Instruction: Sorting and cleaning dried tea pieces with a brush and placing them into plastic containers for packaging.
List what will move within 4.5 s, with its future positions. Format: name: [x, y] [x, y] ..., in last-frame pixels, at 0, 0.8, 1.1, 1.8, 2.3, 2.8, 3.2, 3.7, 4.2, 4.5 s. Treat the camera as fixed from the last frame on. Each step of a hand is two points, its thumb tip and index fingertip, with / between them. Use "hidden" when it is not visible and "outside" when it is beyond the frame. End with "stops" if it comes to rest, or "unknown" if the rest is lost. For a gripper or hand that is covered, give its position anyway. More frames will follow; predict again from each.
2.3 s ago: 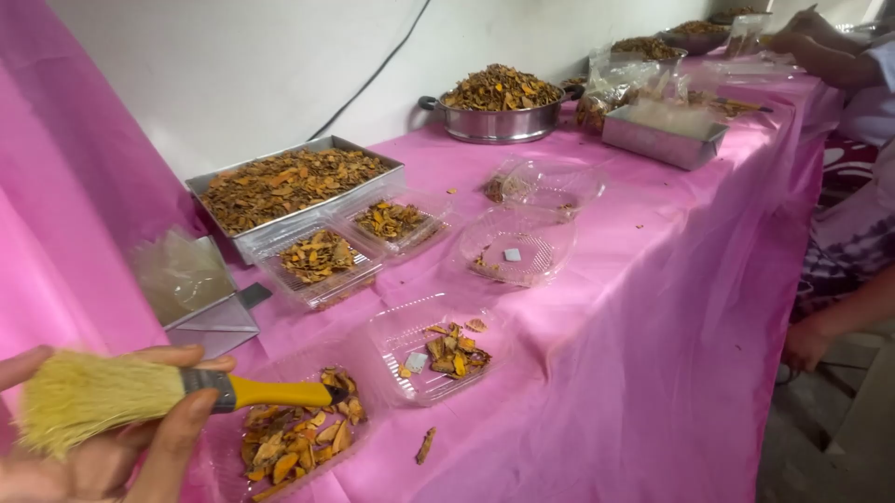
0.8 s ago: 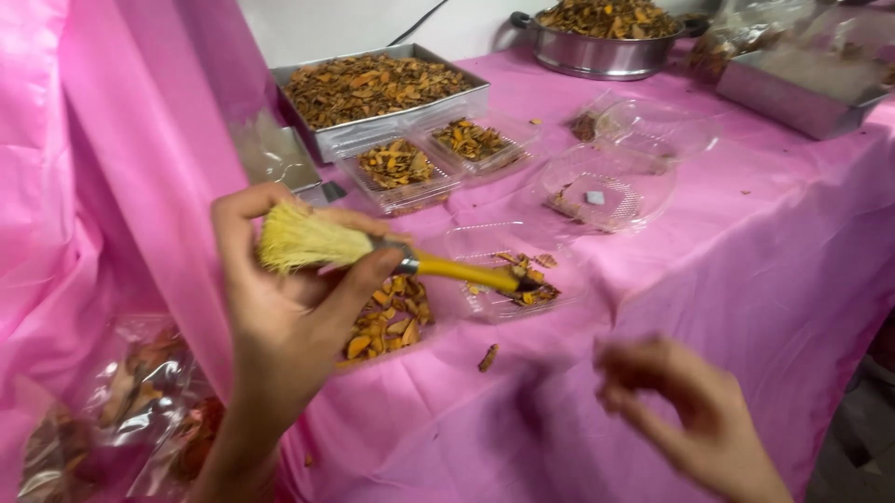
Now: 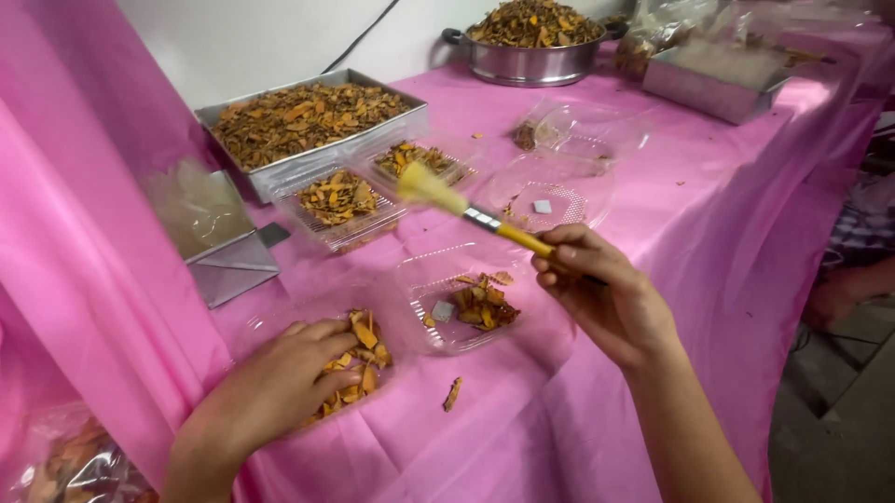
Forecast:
yellow-handled paintbrush: [489, 222] [428, 289] [424, 291] [418, 315] [416, 307] [425, 288] [431, 295] [418, 320] [450, 329] [509, 316]
thin dried tea slice: hidden hidden [300, 284] [296, 285] [298, 291] [299, 286] [288, 280] [275, 280] [313, 285] [331, 285]
left hand: [357, 369]/[364, 331] [305, 325]/[323, 312] [308, 298]/[320, 280] [294, 305]/[310, 257] [308, 310]/[310, 280] [307, 300]/[310, 272] [301, 293]/[306, 267] [304, 290]/[295, 267] [325, 298]/[323, 276] [346, 299]/[342, 280]
right hand: [564, 256]/[549, 242] [516, 293]/[496, 281] [498, 289]/[486, 279] [465, 319]/[435, 315] [459, 314]/[436, 306] [472, 304]/[454, 297] [487, 318]/[466, 303] [487, 332]/[459, 316] [525, 321]/[492, 310] [591, 304]/[559, 303]

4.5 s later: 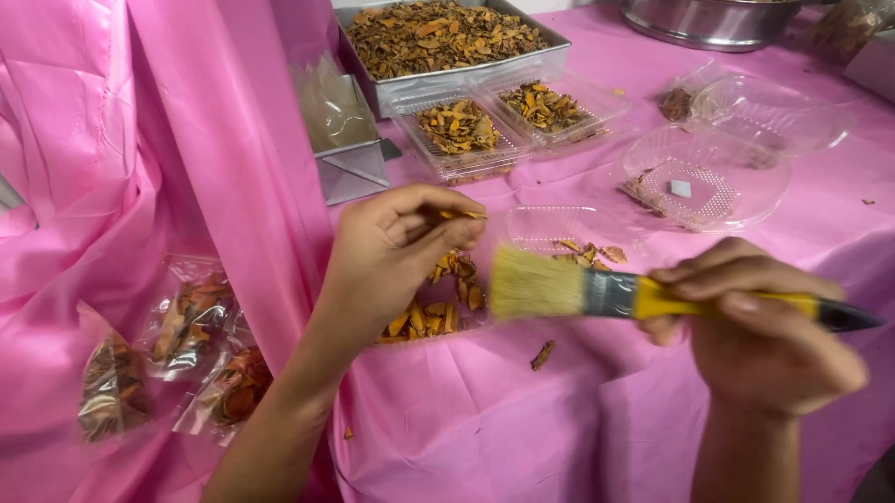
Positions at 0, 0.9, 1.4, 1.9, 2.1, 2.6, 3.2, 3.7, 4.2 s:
yellow-handled paintbrush: [640, 298] [778, 376] [746, 367] [588, 339] [571, 348] [607, 316] [632, 320] [640, 300] [737, 293]
orange-brown dried tea piece: hidden hidden hidden [491, 249] [490, 248] [489, 248] [518, 266] [513, 236] [574, 239]
left hand: [475, 232]/[474, 211] [389, 282]/[406, 271] [403, 266]/[404, 279] [474, 266]/[488, 254] [474, 265]/[482, 254] [480, 265]/[493, 257] [517, 283]/[521, 268] [504, 256]/[507, 243] [563, 243]/[564, 249]
right hand: [751, 312]/[713, 300] [810, 403]/[845, 398] [812, 391]/[798, 380] [675, 364]/[639, 337] [658, 369]/[627, 341] [690, 361]/[655, 331] [724, 367]/[688, 341] [720, 344]/[685, 315] [824, 344]/[789, 316]

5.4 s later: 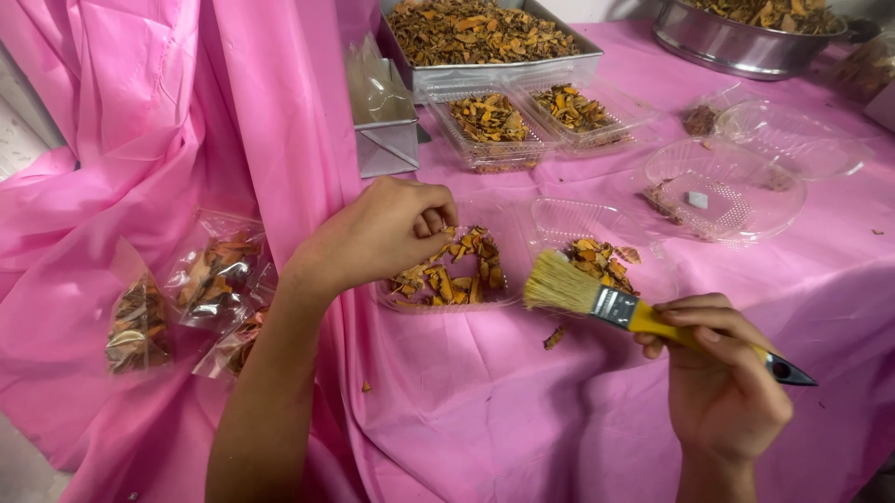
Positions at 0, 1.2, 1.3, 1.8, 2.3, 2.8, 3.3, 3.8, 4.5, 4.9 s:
yellow-handled paintbrush: [636, 314] [648, 323] [708, 311] [708, 329] [707, 334] [711, 338] [731, 336] [704, 339] [726, 337] [722, 352]
orange dried tea slice: [450, 231] [527, 236] [534, 230] [556, 254] hidden hidden hidden hidden hidden hidden
small dried tea fragment: hidden hidden hidden hidden hidden hidden hidden [501, 238] [547, 245] hidden
left hand: [447, 237]/[454, 236] [526, 229]/[536, 219] [529, 225]/[542, 208] [542, 250]/[562, 245] [452, 239]/[469, 249] [419, 251]/[451, 236] [420, 246]/[429, 259] [505, 234]/[513, 233] [546, 250]/[553, 240] [542, 250]/[570, 240]
right hand: [712, 343]/[678, 327] [741, 369]/[699, 342] [786, 367]/[754, 339] [784, 375]/[754, 353] [788, 379]/[751, 356] [789, 372]/[750, 357] [755, 331]/[728, 347] [785, 395]/[744, 345] [809, 402]/[763, 341] [818, 405]/[762, 367]

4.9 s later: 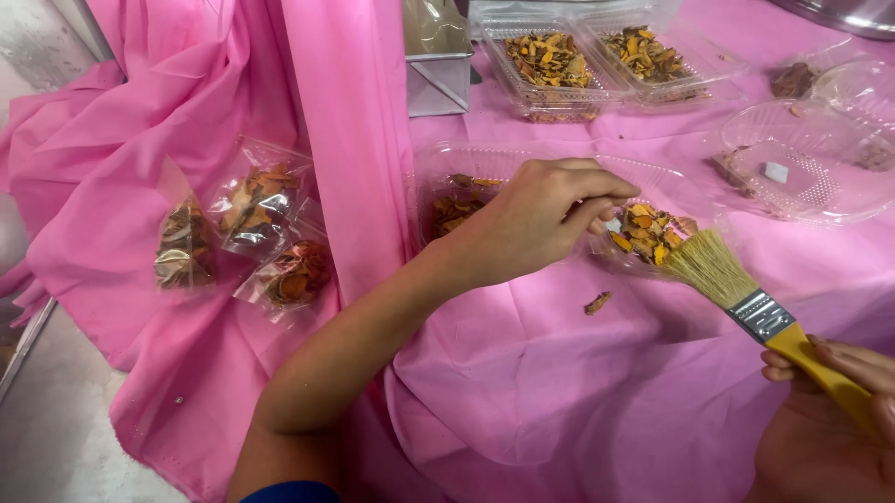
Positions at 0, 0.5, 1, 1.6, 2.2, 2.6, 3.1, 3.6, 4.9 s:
yellow-handled paintbrush: [780, 333] [775, 336] [737, 318] [677, 293] [658, 314] [747, 255] [800, 303] [797, 316] [738, 302]
curled dried tea piece: hidden hidden [563, 190] [586, 192] [588, 199] [601, 202] [657, 197] hidden hidden
left hand: [603, 203]/[636, 196] [512, 201]/[546, 174] [540, 188]/[548, 193] [571, 208]/[586, 193] [571, 210]/[591, 197] [593, 218]/[599, 211] [633, 202]/[625, 212] [463, 245]/[493, 187] [413, 229]/[442, 235]
right hand: [885, 398]/[824, 353] [878, 402]/[818, 358] [840, 387]/[783, 339] [772, 376]/[725, 336] [782, 380]/[738, 343] [821, 348]/[786, 300] [882, 384]/[845, 336] outside/[847, 343] [835, 371]/[783, 324]

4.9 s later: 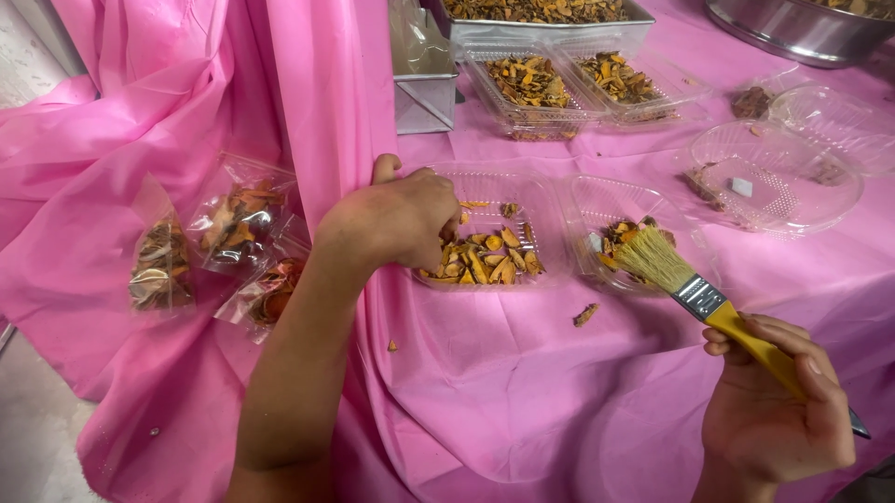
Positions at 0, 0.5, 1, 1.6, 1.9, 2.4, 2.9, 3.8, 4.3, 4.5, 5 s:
yellow-handled paintbrush: [716, 312] [707, 313] [671, 299] [703, 279] [799, 258] [808, 294] [716, 288] [618, 267] [658, 287] [813, 287] [801, 298]
small brown dried tea piece: hidden [458, 216] [556, 190] [583, 192] [606, 203] hidden hidden hidden hidden hidden hidden
small thin dried tea piece: hidden hidden hidden hidden hidden hidden hidden [547, 165] [564, 188] [621, 191] hidden
left hand: [400, 245]/[430, 252] [457, 232]/[466, 238] [543, 199]/[568, 190] [572, 202]/[603, 171] [595, 212]/[614, 193] [488, 235]/[516, 239] [476, 260]/[502, 255] [539, 178]/[549, 164] [556, 201]/[566, 190] [616, 203]/[621, 194] [491, 245]/[521, 235]
right hand: [810, 375]/[759, 331] [801, 374]/[751, 333] [771, 363]/[717, 324] [820, 367]/[778, 326] [889, 351]/[839, 298] outside/[855, 326] [811, 359]/[758, 315] [726, 314]/[681, 281] [777, 337]/[735, 305] outside/[862, 316] outside/[844, 328]

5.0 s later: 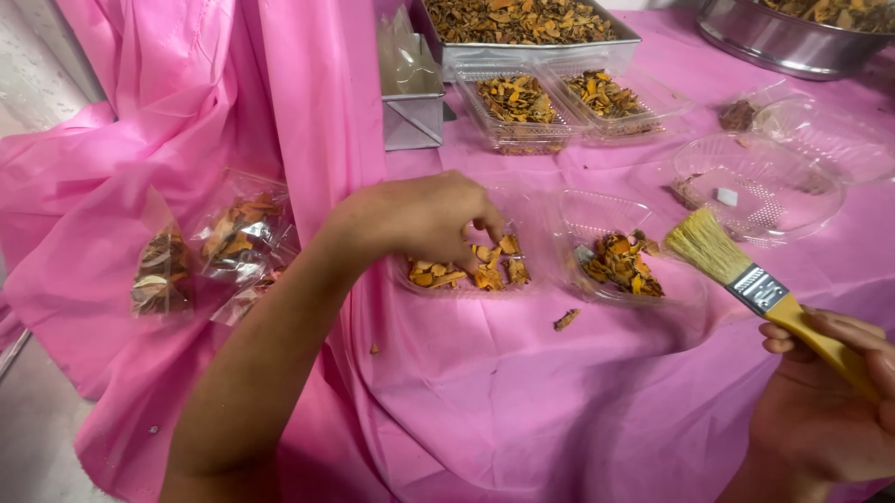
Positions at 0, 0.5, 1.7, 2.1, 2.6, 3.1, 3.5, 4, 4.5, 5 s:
yellow-handled paintbrush: [776, 305] [675, 293] [662, 281] [762, 316] [724, 318] [605, 275] [616, 294] [618, 309] [621, 301] [768, 320]
bright orange dried tea piece: hidden [493, 259] [529, 231] [636, 213] hidden hidden hidden hidden hidden hidden
long orange dried tea slice: hidden hidden hidden hidden [501, 264] [516, 208] [548, 196] [565, 203] [562, 198] [573, 210]
left hand: [471, 254]/[502, 245] [480, 261]/[482, 262] [516, 238]/[517, 243] [605, 206]/[608, 219] [491, 268]/[492, 262] [511, 225]/[525, 200] [522, 216]/[538, 196] [544, 226]/[555, 201] [536, 218]/[550, 192] [557, 216]/[570, 188]
right hand: [874, 368]/[818, 334] [776, 344]/[721, 313] [745, 334]/[704, 301] [857, 391]/[807, 344] [824, 386]/[767, 341] [680, 341]/[642, 301] [708, 364]/[670, 321] [728, 383]/[680, 349] [716, 370]/[680, 330] [862, 406]/[814, 351]

